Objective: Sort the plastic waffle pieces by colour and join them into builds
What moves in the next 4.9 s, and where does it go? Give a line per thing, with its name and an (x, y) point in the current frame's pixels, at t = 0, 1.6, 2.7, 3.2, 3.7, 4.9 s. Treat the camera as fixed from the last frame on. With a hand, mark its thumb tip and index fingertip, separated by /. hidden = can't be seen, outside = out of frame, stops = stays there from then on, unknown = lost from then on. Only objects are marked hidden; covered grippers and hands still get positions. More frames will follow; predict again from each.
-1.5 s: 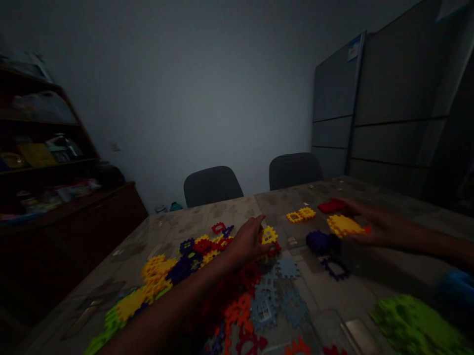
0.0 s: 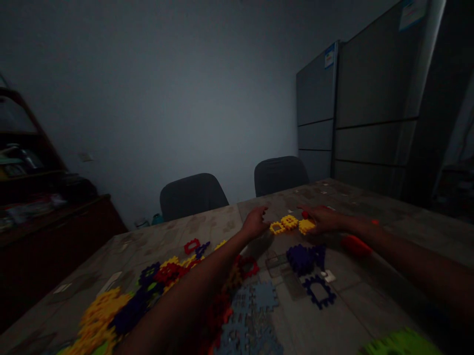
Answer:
stack of yellow waffle squares: (307, 227) (298, 235) stops
right hand: (301, 229)/(297, 220) (292, 229)/(293, 222) (283, 222)/(286, 216) unknown

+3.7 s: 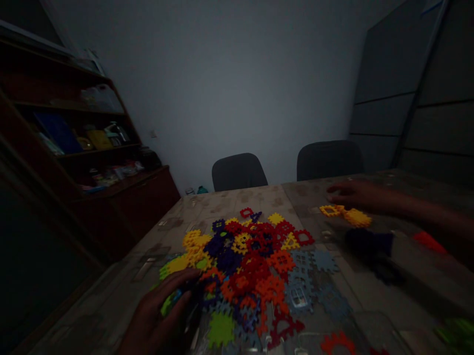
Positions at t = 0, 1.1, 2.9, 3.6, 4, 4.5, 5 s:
grey window waffle piece: (298, 295) (298, 295) (298, 295) (295, 303) (292, 299) outside outside
left hand: (195, 290)/(200, 277) outside unknown
right hand: (324, 198)/(322, 195) outside (346, 316)/(314, 285) (309, 313)/(290, 288) (309, 303)/(295, 286) (275, 354)/(265, 340) outside

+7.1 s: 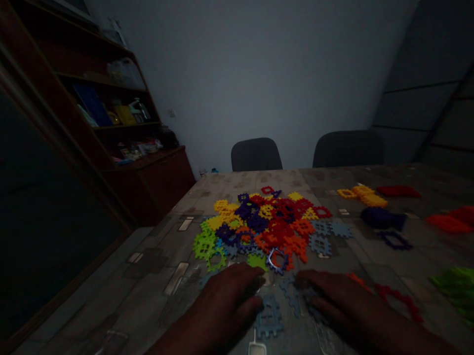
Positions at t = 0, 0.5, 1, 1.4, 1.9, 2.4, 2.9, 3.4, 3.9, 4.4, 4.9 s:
grey window waffle piece: (311, 299) (312, 308) (300, 298) (271, 309) (270, 315) (270, 315) (270, 315) (270, 315) hidden hidden hidden
grey window waffle piece: (320, 245) (320, 245) (320, 245) (320, 245) (320, 245) (317, 253) (308, 286) (299, 302) (276, 316) (271, 317) (271, 318)
left hand: (256, 302)/(266, 283) outside/(273, 289) (246, 339)/(265, 278) (237, 301)/(246, 261) (265, 351)/(280, 290) (261, 352)/(281, 292) (245, 341)/(275, 285) (255, 348)/(278, 286) (228, 323)/(250, 274) (247, 354)/(273, 281) outside/(273, 287)
right hand: (313, 299)/(296, 279) (312, 322)/(305, 283) (320, 319)/(294, 261) (291, 327)/(269, 267) (326, 254)/(310, 237) (324, 260)/(315, 238) (315, 296)/(300, 250) (319, 319)/(288, 275) (283, 330)/(269, 270) (286, 338)/(272, 278) (314, 282)/(296, 258)

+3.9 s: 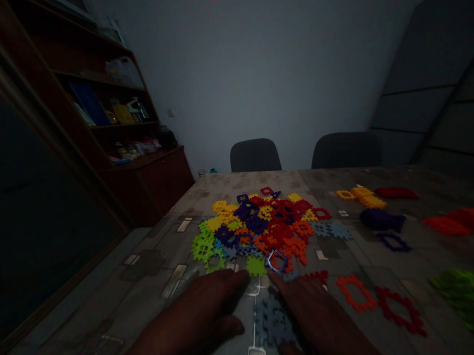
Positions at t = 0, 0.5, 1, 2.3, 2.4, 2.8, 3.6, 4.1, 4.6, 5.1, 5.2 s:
grey window waffle piece: (321, 229) (321, 229) (321, 229) (319, 234) (320, 243) (294, 275) (274, 321) stops
solid grey waffle square: (340, 231) (340, 231) (340, 231) (340, 231) (340, 231) (340, 231) (345, 240) (329, 254) (326, 256) stops
left hand: (227, 328)/(250, 276) outside/(273, 284) outside/(273, 290) outside/(273, 289) outside/(267, 286) (241, 294)/(251, 269) outside/(291, 298) outside/(291, 295) (228, 322)/(239, 277) (201, 300)/(217, 268) (202, 303)/(220, 268)
right hand: (282, 334)/(269, 272) (286, 342)/(271, 281) (314, 284)/(295, 260) (322, 252)/(309, 228) (326, 250)/(316, 224) (305, 288)/(288, 236) (340, 246)/(339, 226) (329, 260)/(323, 236) (329, 262)/(322, 240) (325, 263)/(320, 236) (325, 265)/(319, 236)

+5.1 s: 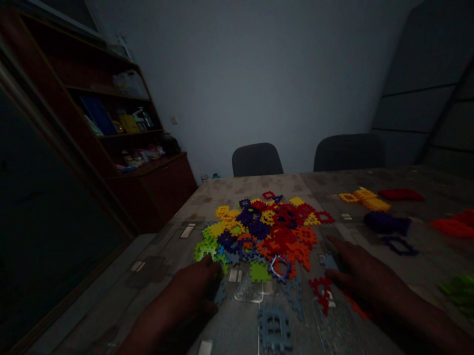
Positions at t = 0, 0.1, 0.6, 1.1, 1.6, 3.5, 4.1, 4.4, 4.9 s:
solid grey waffle square: (329, 262) (328, 263) (328, 261) (337, 257) (339, 306) (323, 302) (323, 298) (323, 300) (336, 293)
solid grey waffle square: (220, 293) (221, 292) (221, 291) (222, 289) hidden (213, 298) (231, 314) (234, 314) (236, 295)
green waffle frame: hidden hidden hidden hidden hidden (226, 272) (238, 273) stops
red triangle waffle piece: (321, 293) (321, 293) (321, 293) (321, 293) (321, 293) (322, 262) stops
left hand: (205, 307)/(220, 274) (206, 309)/(224, 274) (210, 315)/(226, 275) (211, 310)/(227, 276) (213, 303)/(224, 270) (207, 308)/(217, 274) (218, 303)/(224, 299) (220, 349)/(242, 296) (223, 292)/(233, 272)
right hand: (330, 269)/(324, 241) (329, 271)/(323, 241) (327, 265)/(326, 236) (332, 260)/(332, 226) (338, 322)/(317, 262) (323, 310)/(308, 266) (319, 306)/(307, 266) (320, 310)/(307, 269) (333, 295)/(317, 273)

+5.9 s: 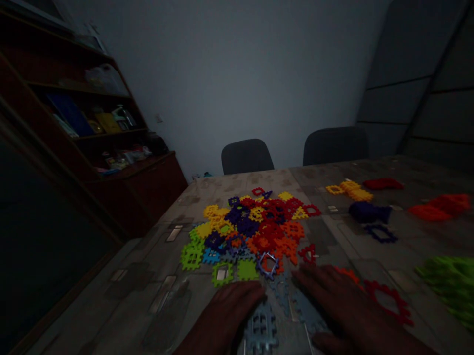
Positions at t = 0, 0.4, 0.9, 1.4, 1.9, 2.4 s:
solid grey waffle square: (307, 309) (307, 305) (309, 306) (312, 309) (315, 314) (314, 319)
left hand: outside/(260, 293) outside/(273, 302) outside/(268, 295) outside/(267, 293) stops
right hand: (322, 336)/(290, 278) (324, 325)/(288, 276) (323, 323)/(290, 273) (327, 328)/(290, 273) (332, 330)/(292, 270) (334, 340)/(288, 276)

